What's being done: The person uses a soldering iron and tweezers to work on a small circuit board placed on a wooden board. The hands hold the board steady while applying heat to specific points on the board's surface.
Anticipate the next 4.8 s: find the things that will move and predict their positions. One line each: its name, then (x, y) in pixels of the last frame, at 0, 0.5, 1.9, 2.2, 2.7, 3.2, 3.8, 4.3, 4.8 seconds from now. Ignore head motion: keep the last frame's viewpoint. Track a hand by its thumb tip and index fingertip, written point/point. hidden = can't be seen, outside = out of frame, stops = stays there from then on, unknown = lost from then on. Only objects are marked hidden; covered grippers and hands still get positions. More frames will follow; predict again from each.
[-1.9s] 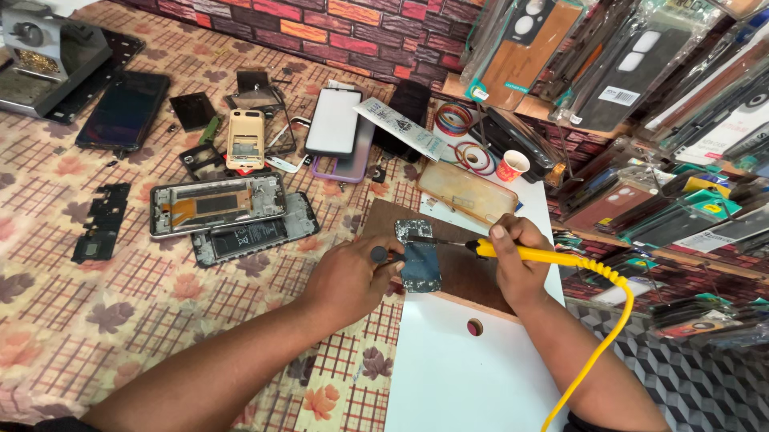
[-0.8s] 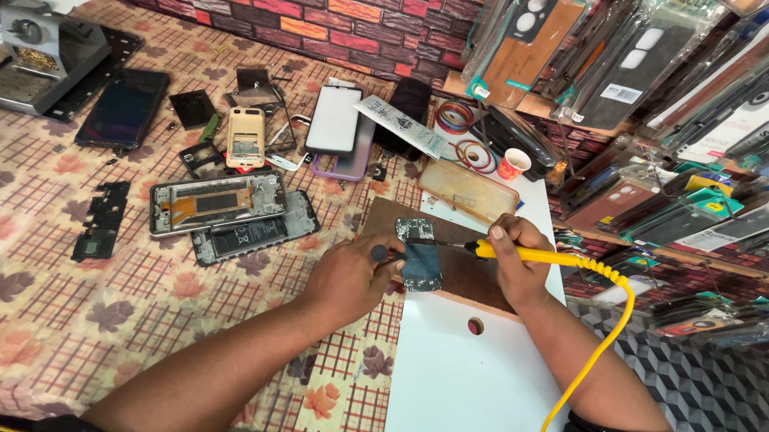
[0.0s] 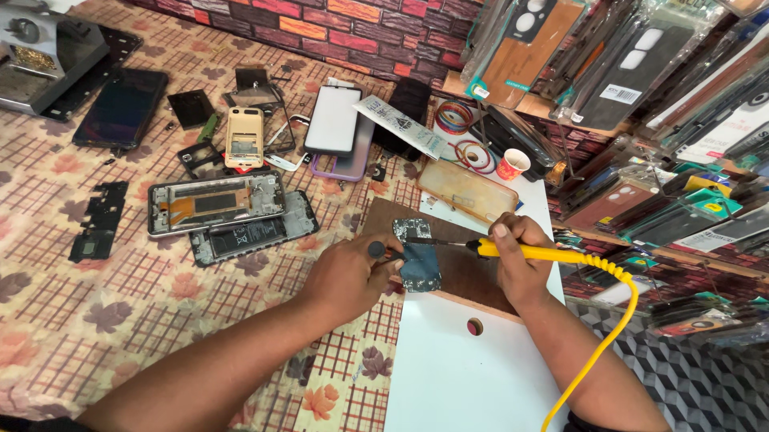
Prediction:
yellow soldering iron: (496, 248) (493, 251) (487, 257) (484, 262) (489, 247) (487, 252) (486, 249) stops
right hand: (499, 231)/(510, 247) (492, 234)/(506, 250) (481, 239)/(501, 257) (477, 247)/(499, 261) (488, 232)/(499, 246) (483, 236)/(498, 252) (484, 231)/(498, 248) (492, 224)/(500, 240) (486, 226)/(495, 242)

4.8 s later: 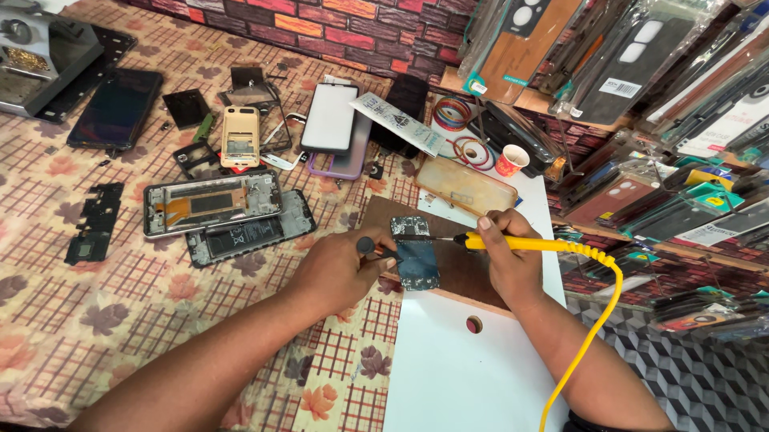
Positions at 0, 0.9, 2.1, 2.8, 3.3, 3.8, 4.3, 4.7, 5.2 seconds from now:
yellow soldering iron: (485, 241) (493, 237) (501, 236) (494, 240) (498, 236) (495, 237) (490, 244) stops
right hand: (484, 224)/(493, 240) (496, 215)/(502, 232) (505, 215)/(512, 233) (493, 218)/(505, 236) (502, 215)/(509, 232) (497, 215)/(506, 233) (487, 225)/(501, 245) (495, 222)/(503, 235) (488, 222)/(498, 239)

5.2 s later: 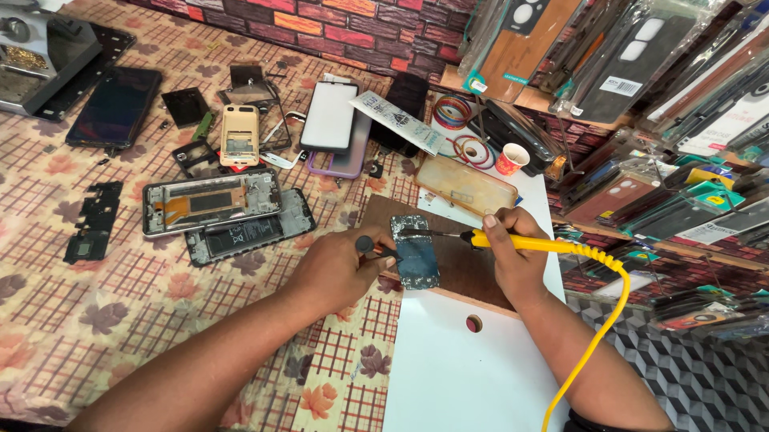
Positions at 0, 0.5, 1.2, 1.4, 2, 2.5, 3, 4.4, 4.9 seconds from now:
yellow soldering iron: (490, 240) (487, 243) (496, 236) (499, 237) (495, 241) (500, 234) (507, 228) stops
right hand: (489, 220)/(500, 237) (483, 226)/(500, 243) (498, 216)/(506, 235) (499, 215)/(508, 235) (493, 219)/(508, 242) (501, 210)/(510, 232) (512, 207)/(519, 228) (516, 206)/(525, 232) (509, 207)/(519, 231)

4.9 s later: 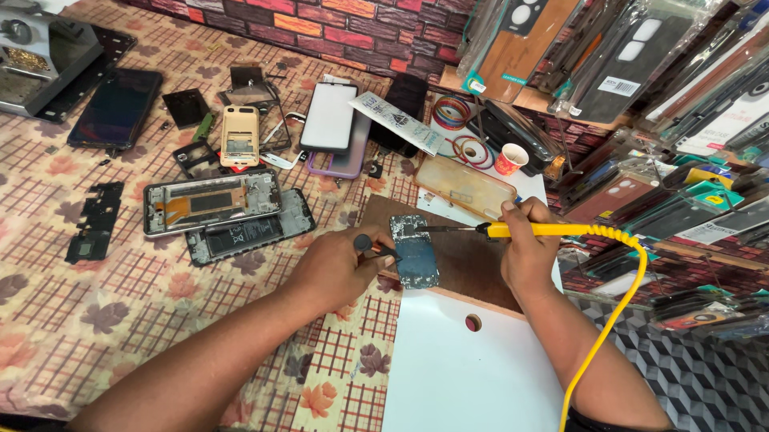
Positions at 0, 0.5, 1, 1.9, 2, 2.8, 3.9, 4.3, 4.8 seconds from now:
yellow soldering iron: (507, 229) (496, 246) (514, 227) (502, 241) (496, 251) (515, 228) (519, 226) (516, 227) (510, 236)
right hand: (509, 207)/(519, 231) (494, 228)/(510, 248) (518, 205)/(528, 228) (502, 217)/(519, 240) (494, 230)/(512, 252) (518, 206)/(528, 229) (523, 203)/(533, 226) (519, 205)/(530, 227) (512, 213)/(527, 235)

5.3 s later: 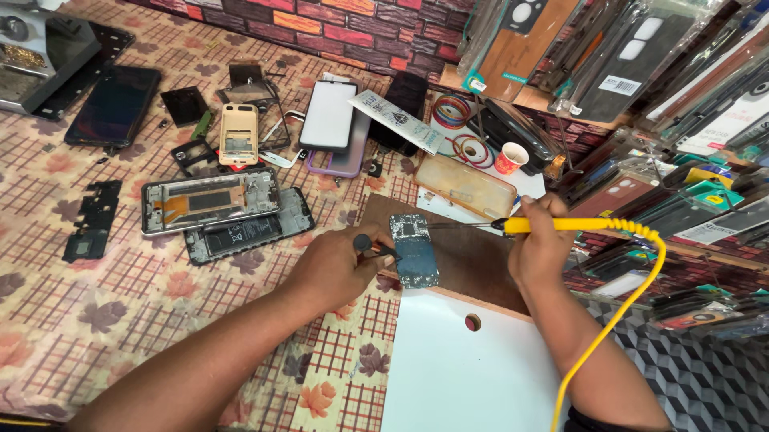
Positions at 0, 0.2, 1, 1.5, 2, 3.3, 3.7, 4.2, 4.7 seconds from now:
yellow soldering iron: (523, 224) (523, 223) (517, 225) (506, 244) (521, 225) (519, 227) (520, 223) (518, 225) (517, 231)
right hand: (530, 202)/(536, 220) (530, 201)/(536, 222) (520, 203)/(537, 228) (505, 225)/(523, 244) (526, 202)/(535, 224) (524, 204)/(534, 224) (525, 202)/(532, 221) (521, 204)/(534, 227) (519, 210)/(532, 231)

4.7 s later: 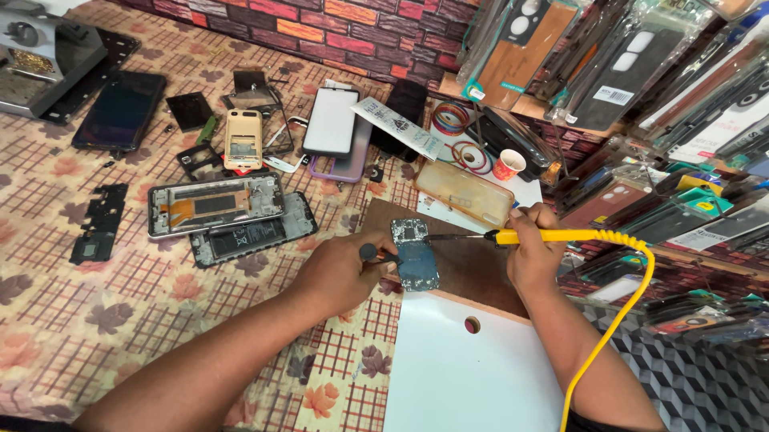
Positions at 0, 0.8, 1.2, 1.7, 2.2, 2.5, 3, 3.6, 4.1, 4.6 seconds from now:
yellow soldering iron: (514, 236) (518, 233) (511, 228) (505, 210) (507, 227) (502, 232) (499, 232) (491, 241) (505, 231) (499, 234)
right hand: (516, 216)/(529, 236) (523, 211)/(532, 232) (524, 208)/(513, 207) (497, 214)/(502, 199) (506, 217)/(501, 220) (499, 222)/(495, 226) (495, 221)/(494, 225) (486, 231)/(485, 231) (508, 220)/(503, 226) (499, 222)/(495, 226)

